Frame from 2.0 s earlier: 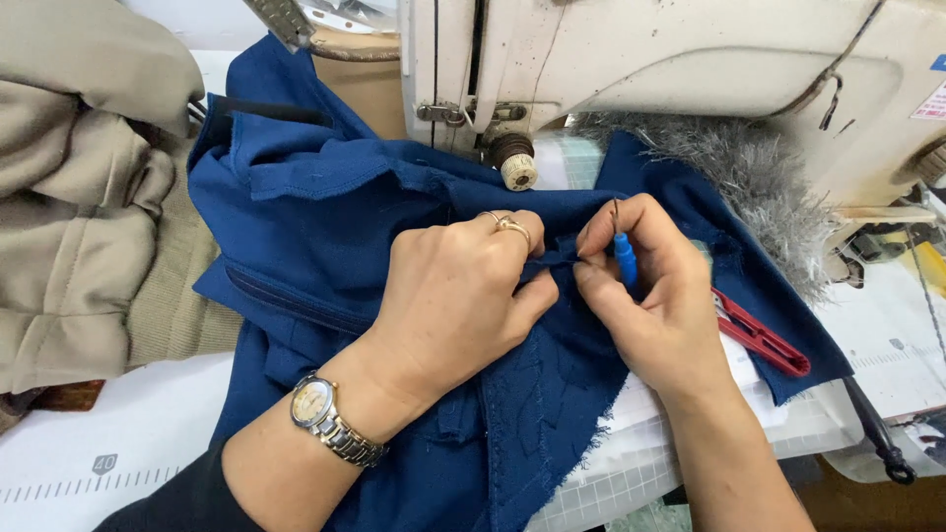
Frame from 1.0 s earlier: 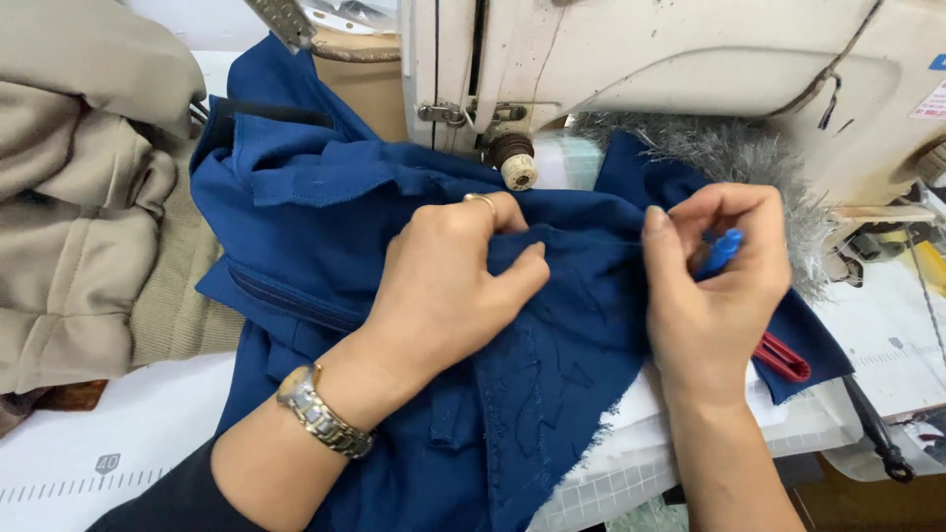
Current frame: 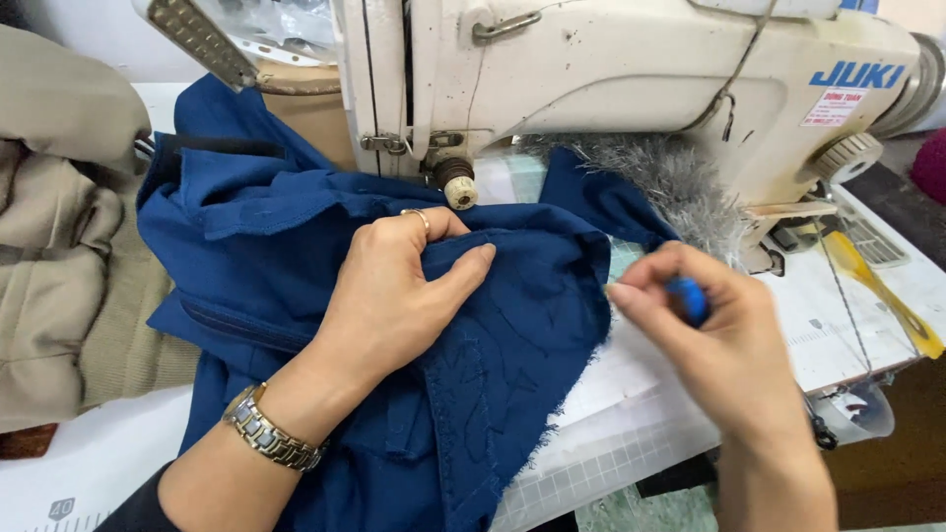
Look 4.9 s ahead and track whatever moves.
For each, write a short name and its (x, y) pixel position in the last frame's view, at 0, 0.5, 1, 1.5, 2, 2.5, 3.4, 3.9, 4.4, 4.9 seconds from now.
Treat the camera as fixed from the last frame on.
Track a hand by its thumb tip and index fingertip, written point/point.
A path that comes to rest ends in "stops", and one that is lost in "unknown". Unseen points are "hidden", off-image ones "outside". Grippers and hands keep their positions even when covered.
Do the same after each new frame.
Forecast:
blue-handled seam ripper: (686, 296) (717, 288) (580, 242) (547, 261) (546, 272) stops
left hand: (489, 247)/(472, 268) (482, 256)/(487, 267) (501, 255)/(499, 254) (494, 245)/(504, 239) stops
right hand: (611, 294)/(623, 303) (655, 269)/(636, 247) (530, 221)/(507, 217) (541, 258)/(521, 236) (526, 262)/(515, 226) stops

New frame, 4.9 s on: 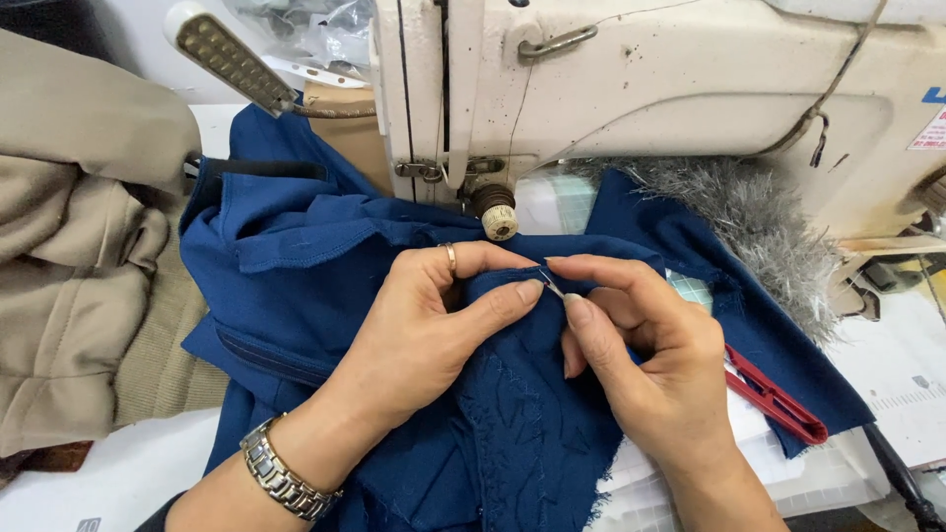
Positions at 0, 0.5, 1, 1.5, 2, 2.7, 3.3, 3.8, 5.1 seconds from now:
blue-handled seam ripper: (590, 319) (586, 324) (587, 323) (569, 310) (654, 296) (654, 310) (648, 306) (660, 296) (716, 277)
left hand: (540, 284)/(551, 278) (530, 277)/(545, 282) (535, 288)/(552, 285) (548, 316)/(564, 317) (530, 283)/(545, 277) (536, 289)/(539, 301) (538, 314)/(522, 335) (554, 327)/(534, 324) (539, 294)/(544, 304)
right hand: (575, 303)/(557, 268) (574, 307)/(552, 269) (573, 305)/(544, 273) (573, 302)/(565, 309) (612, 278)/(603, 279) (598, 301)/(611, 317) (616, 287)/(622, 303) (610, 287)/(626, 310) (664, 259)/(671, 284)

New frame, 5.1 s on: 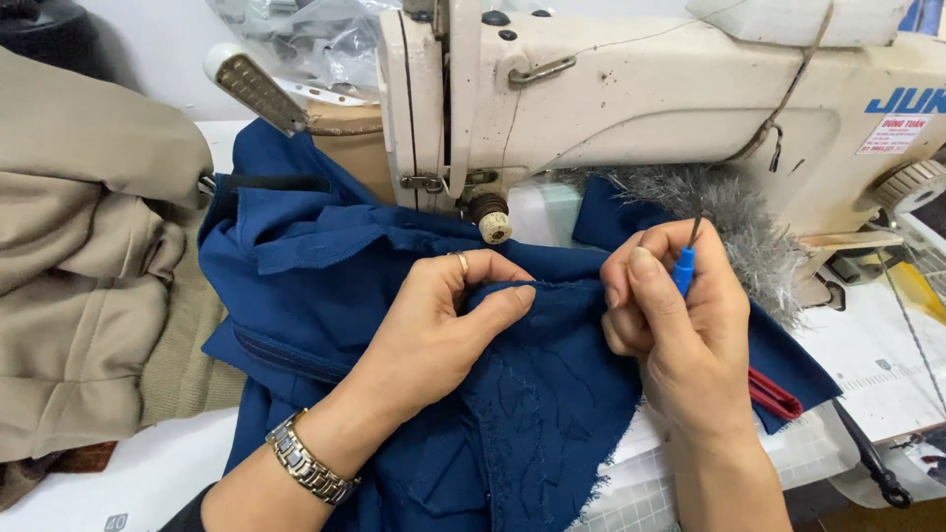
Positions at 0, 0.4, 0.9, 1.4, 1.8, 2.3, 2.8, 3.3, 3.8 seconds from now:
blue-handled seam ripper: (684, 267) (660, 277) (570, 301) (562, 305) (563, 311) (571, 303) (567, 313) stops
left hand: (532, 289)/(537, 298) (546, 295)/(531, 303) (517, 273)/(531, 278) (513, 272)/(526, 287) (513, 270)/(526, 287) (534, 289)/(535, 288) (532, 290)/(533, 287) (522, 276)/(530, 289) (515, 272)/(529, 288)
right hand: (639, 253)/(647, 275) (683, 266)/(609, 287) (581, 299)/(558, 301) (573, 304)/(550, 302) (566, 309)/(547, 305) (583, 301)/(558, 302) (571, 313)/(555, 306) (579, 303)/(556, 302) (572, 310)/(555, 307)

